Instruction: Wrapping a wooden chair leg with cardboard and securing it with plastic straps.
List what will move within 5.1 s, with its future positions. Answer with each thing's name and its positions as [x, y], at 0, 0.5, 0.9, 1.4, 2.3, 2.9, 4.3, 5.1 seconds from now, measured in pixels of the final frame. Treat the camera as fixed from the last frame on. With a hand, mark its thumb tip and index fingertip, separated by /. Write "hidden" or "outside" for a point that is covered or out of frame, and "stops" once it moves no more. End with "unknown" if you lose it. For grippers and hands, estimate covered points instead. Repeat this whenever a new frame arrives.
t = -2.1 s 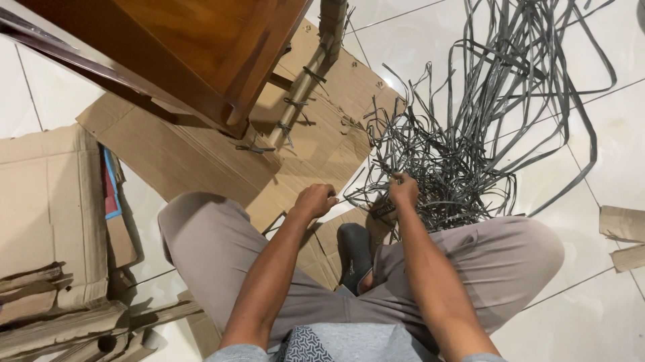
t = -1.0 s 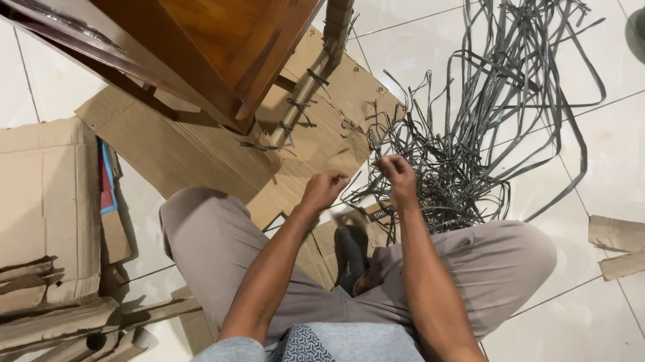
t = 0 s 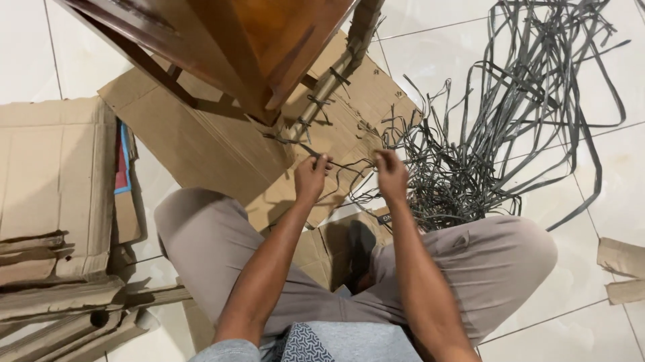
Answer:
dark gray plastic strap: [345, 166] [316, 158] [313, 131] [291, 142] [287, 155] [284, 160] [279, 158] [281, 155]
left hand: [325, 157]/[331, 161] [295, 160]/[298, 162] [264, 134]/[263, 132] [264, 119]/[268, 122] [279, 162]/[275, 164] [287, 167]/[286, 167] [281, 162]/[282, 165] [280, 154]/[279, 155]
right hand: [378, 157]/[375, 152] [328, 156]/[327, 162] [316, 134]/[316, 139] [297, 149]/[288, 133] [294, 155]/[289, 156] [289, 156]/[287, 156] stops

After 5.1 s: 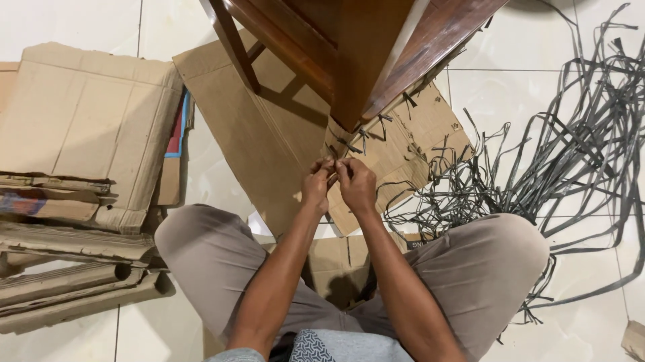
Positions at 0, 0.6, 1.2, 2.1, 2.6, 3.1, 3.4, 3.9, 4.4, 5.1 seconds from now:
left hand: [332, 160]/[330, 160] [337, 170]/[335, 168] [321, 162]/[326, 157] [343, 166]/[336, 163] [340, 168]/[338, 163] [335, 173]/[336, 166] [334, 172]/[333, 165] [332, 165]/[331, 166] [336, 162]/[331, 164] [336, 161]/[337, 160]
right hand: [342, 164]/[340, 165] [341, 165]/[339, 164] [351, 160]/[356, 160] [343, 166]/[342, 165] stops

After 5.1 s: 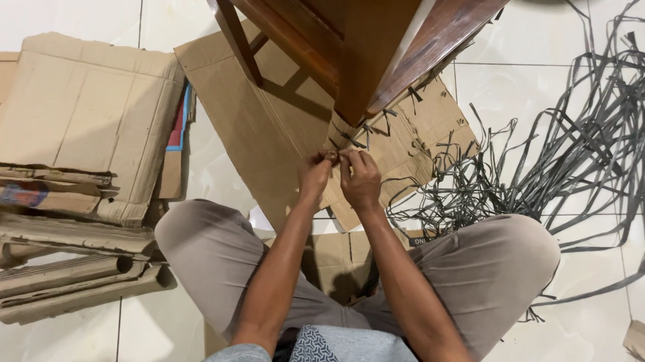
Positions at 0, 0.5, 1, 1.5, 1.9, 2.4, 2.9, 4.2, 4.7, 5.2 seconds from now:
dark gray plastic strap: hidden hidden hidden hidden hidden hidden hidden [392, 191] [390, 196] [388, 205]
left hand: [336, 159]/[337, 157] [331, 155]/[333, 156] [333, 157]/[336, 155] [334, 162]/[333, 155] [335, 161]/[333, 155] [336, 156]/[332, 152] [335, 153]/[331, 150] [367, 201]/[369, 198] [371, 220]/[369, 201] [379, 223]/[380, 222]
right hand: [343, 157]/[342, 157] [342, 159]/[338, 156] [343, 158]/[340, 156] [341, 159]/[338, 154] [341, 159]/[338, 155] [348, 157]/[348, 160] [350, 158]/[349, 162] [407, 201]/[404, 201] [398, 210]/[397, 210] [396, 189]/[391, 187]

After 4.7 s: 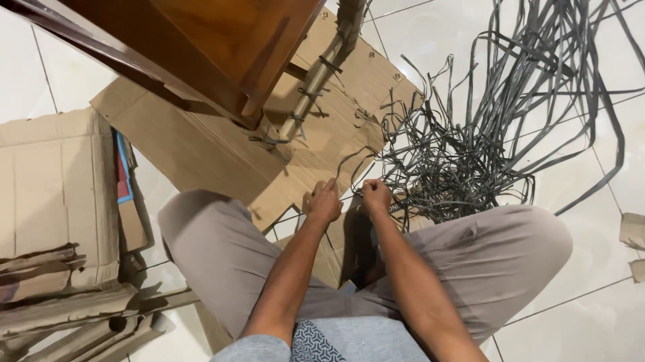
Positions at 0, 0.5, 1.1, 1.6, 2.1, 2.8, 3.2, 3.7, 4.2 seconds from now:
dark gray plastic strap: [353, 173] [351, 183] [333, 120] [288, 151] [281, 147] [290, 158] [288, 165] [286, 169] [290, 164]
left hand: [340, 202]/[334, 184] [348, 203]/[349, 201] [279, 160]/[281, 164] [259, 149]/[264, 133] [256, 152]/[256, 147] [269, 155]/[270, 156] [285, 156]/[284, 162] [301, 170]/[290, 168] [299, 173]/[285, 169]
right hand: [366, 184]/[365, 183] [353, 165]/[349, 164] [335, 137]/[332, 129] [291, 148]/[288, 146] [293, 144]/[291, 143] [299, 161]/[294, 158] [294, 174]/[293, 175] [288, 186]/[284, 183] [286, 167]/[291, 164]

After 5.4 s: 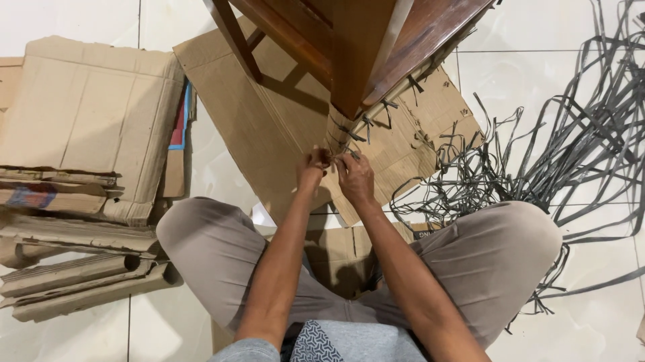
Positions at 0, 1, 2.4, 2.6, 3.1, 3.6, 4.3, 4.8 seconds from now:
left hand: [317, 145]/[321, 156] [327, 164]/[337, 163] [321, 159]/[321, 149] [324, 153]/[328, 144] [329, 159]/[335, 155] [334, 154]/[332, 150] stops
right hand: [338, 160]/[337, 159] [344, 161]/[340, 158] [350, 154]/[356, 153] [350, 155]/[353, 154] [341, 156]/[341, 150] [341, 157]/[339, 152] [342, 154]/[342, 153] [341, 150]/[343, 151]

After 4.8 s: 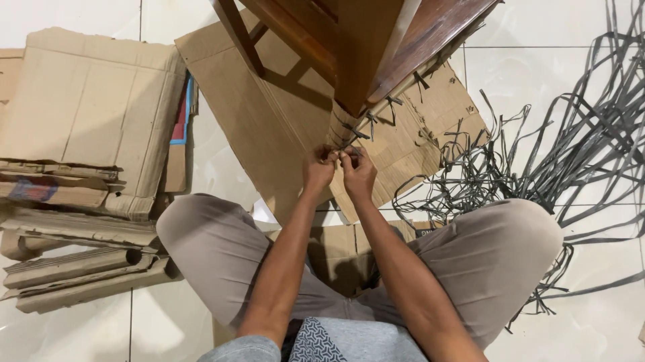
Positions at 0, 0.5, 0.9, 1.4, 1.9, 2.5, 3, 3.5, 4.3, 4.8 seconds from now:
dark gray plastic strap: [406, 181] [406, 181] [406, 181] [406, 181] [406, 181] [406, 181] [406, 181] [408, 180] [370, 170] [378, 149]
left hand: [335, 155]/[336, 153] [335, 154]/[336, 154] [333, 154]/[336, 151] [336, 156]/[336, 151] [331, 153]/[323, 140] [331, 151]/[325, 142] [340, 150]/[333, 166] [356, 172]/[352, 176] [370, 176]/[366, 177] [355, 180]/[354, 179]
right hand: [344, 153]/[346, 154] [341, 159]/[340, 152] [341, 157]/[339, 151] [340, 157]/[339, 152] [345, 158]/[348, 156] [346, 168]/[348, 169] [356, 182]/[356, 181] [386, 197]/[388, 190] [389, 176]/[387, 174] [377, 169]/[375, 170]

